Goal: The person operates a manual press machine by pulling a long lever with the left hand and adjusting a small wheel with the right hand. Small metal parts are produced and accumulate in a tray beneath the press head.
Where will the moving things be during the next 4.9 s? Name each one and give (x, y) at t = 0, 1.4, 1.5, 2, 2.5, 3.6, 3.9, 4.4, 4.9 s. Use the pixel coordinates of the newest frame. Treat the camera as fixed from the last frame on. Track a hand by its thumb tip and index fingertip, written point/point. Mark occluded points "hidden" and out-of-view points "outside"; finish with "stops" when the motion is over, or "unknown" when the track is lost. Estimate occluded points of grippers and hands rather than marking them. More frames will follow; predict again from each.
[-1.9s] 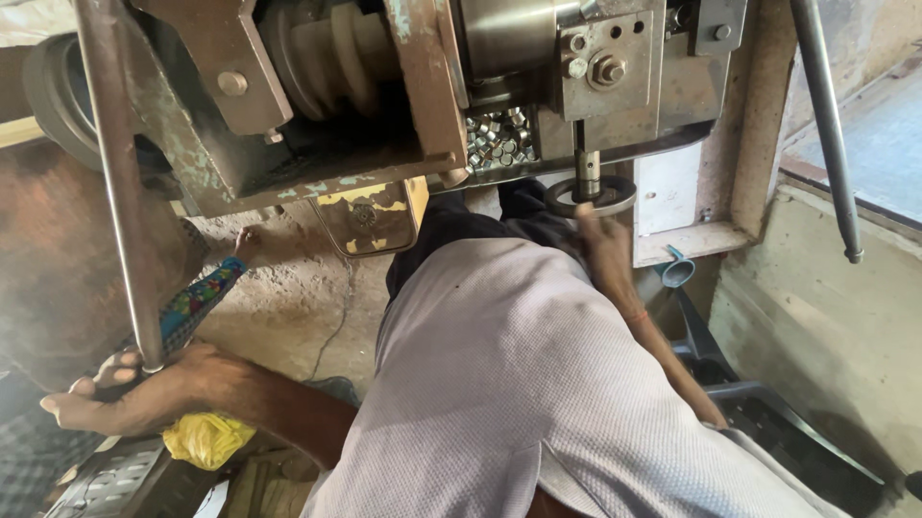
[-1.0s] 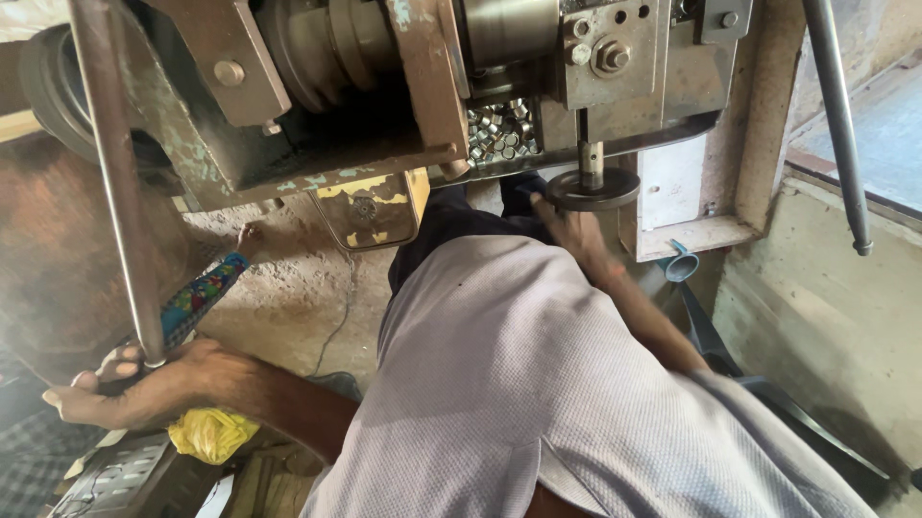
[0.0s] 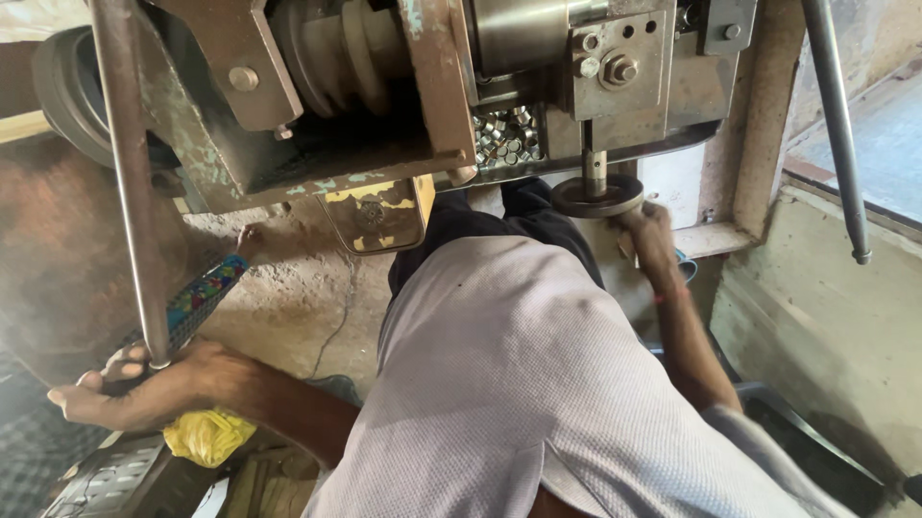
left hand: (51, 403)/(95, 381) (50, 408)/(103, 388) (53, 406)/(107, 387) (45, 403)/(96, 386) (45, 406)/(103, 388) (45, 406)/(98, 384) (51, 401)/(95, 384) (79, 405)/(128, 388) (47, 403)/(97, 383)
right hand: (603, 209)/(590, 209) (618, 205)/(606, 211) (613, 214)/(602, 228) (564, 210)/(564, 206) (569, 210)/(561, 223) (580, 189)/(580, 200) (563, 228)/(561, 232) (551, 209)/(550, 200) (601, 212)/(587, 208)

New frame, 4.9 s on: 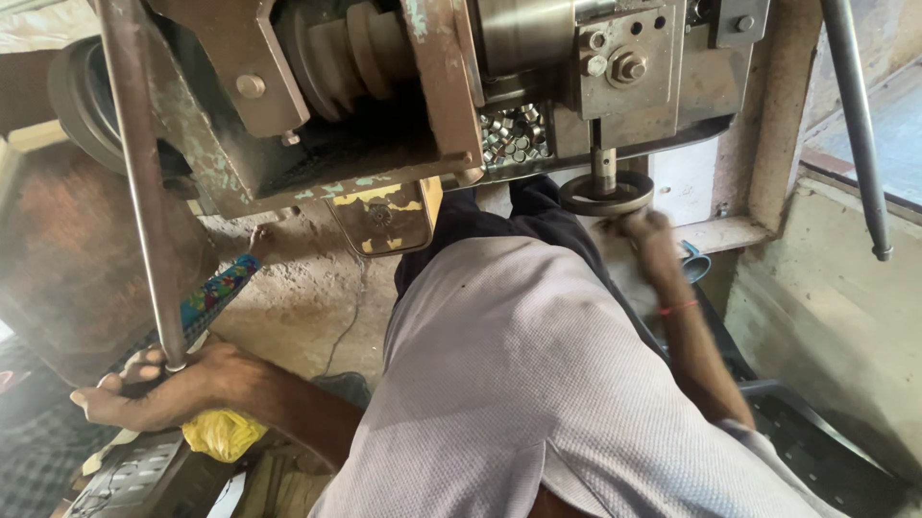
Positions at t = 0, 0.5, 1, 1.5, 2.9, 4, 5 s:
right hand: (614, 215)/(599, 210) (648, 197)/(617, 208) (682, 187)/(641, 220) (629, 205)/(624, 208) (672, 191)/(626, 201) (579, 228)/(573, 219) (636, 195)/(607, 211)

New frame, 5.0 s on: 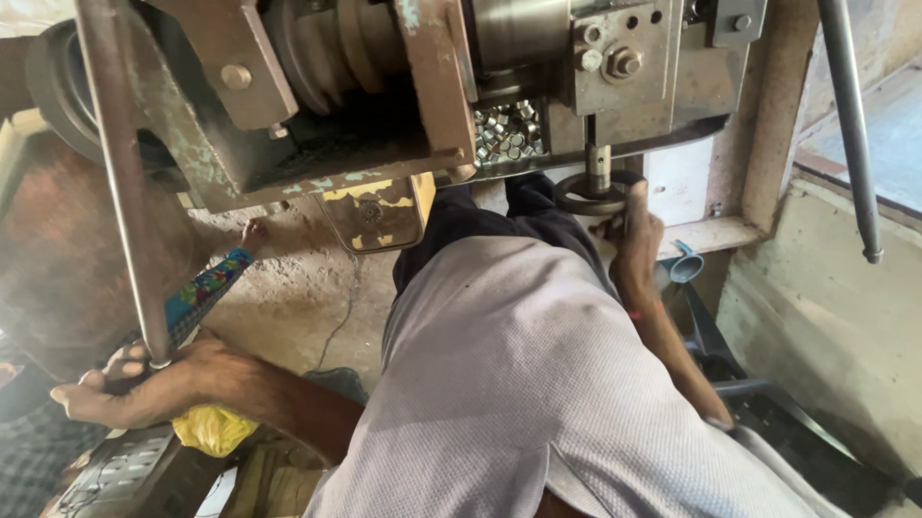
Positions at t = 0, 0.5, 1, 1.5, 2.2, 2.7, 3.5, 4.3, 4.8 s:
left hand: (52, 398)/(96, 376) (55, 399)/(105, 378) (54, 401)/(98, 377) (73, 398)/(113, 381) (58, 396)/(108, 378) (63, 397)/(106, 376) (74, 395)/(115, 377) (50, 400)/(99, 380) (65, 401)/(112, 382)
right hand: (633, 192)/(604, 208) (680, 184)/(637, 213) (629, 204)/(616, 211) (589, 199)/(575, 186) (614, 195)/(597, 225) (689, 185)/(642, 215) (578, 213)/(567, 200) (569, 207)/(570, 206) (680, 178)/(629, 202)

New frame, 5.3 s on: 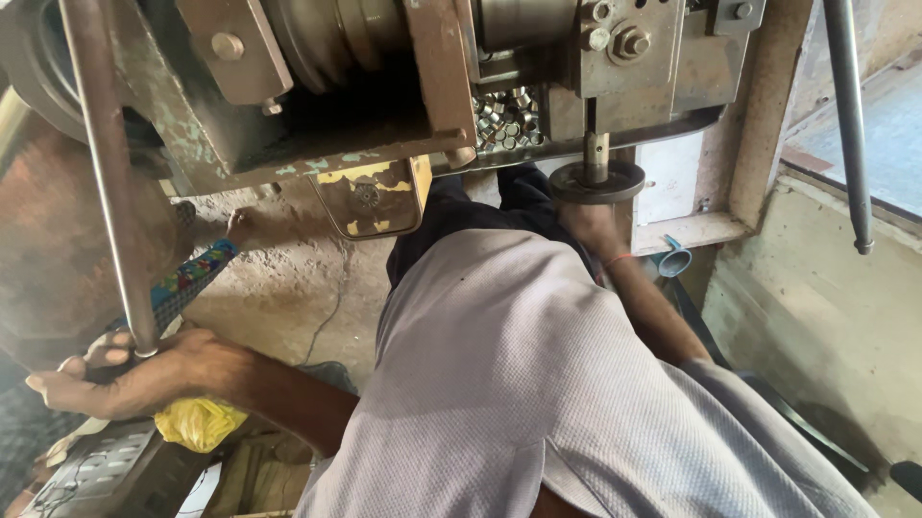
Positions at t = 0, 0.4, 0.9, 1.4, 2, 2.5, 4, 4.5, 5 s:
left hand: (42, 389)/(75, 366) (44, 383)/(80, 364) (43, 381)/(70, 360) (36, 388)/(81, 368) (43, 386)/(89, 366) (48, 385)/(79, 360) (47, 386)/(85, 367) (43, 385)/(84, 363) (71, 389)/(111, 373)
right hand: (559, 200)/(551, 184) (566, 210)/(561, 196) (587, 207)/(582, 197) (631, 183)/(595, 201) (651, 177)/(608, 203) (608, 205)/(590, 215) (678, 173)/(620, 201) (569, 184)/(564, 191) (576, 179)/(569, 179)

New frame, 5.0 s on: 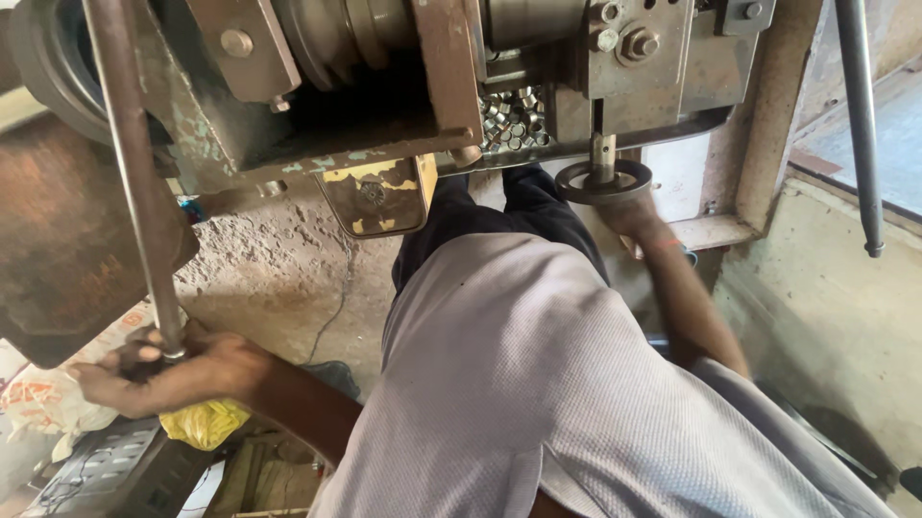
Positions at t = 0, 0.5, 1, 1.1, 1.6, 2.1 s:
long steel lever: (138, 174) (128, 172) (125, 166) (124, 166) (127, 171) (119, 170)
left hand: (82, 381)/(122, 367) (66, 376)/(96, 357) (54, 378)/(106, 369) (58, 375)/(104, 364) (61, 377)/(95, 358) (55, 377)/(97, 366)
right hand: (584, 181)/(578, 181) (613, 195)/(604, 184) (674, 180)/(625, 192) (683, 175)/(627, 188) (576, 195)/(573, 204) (557, 210)/(555, 205)

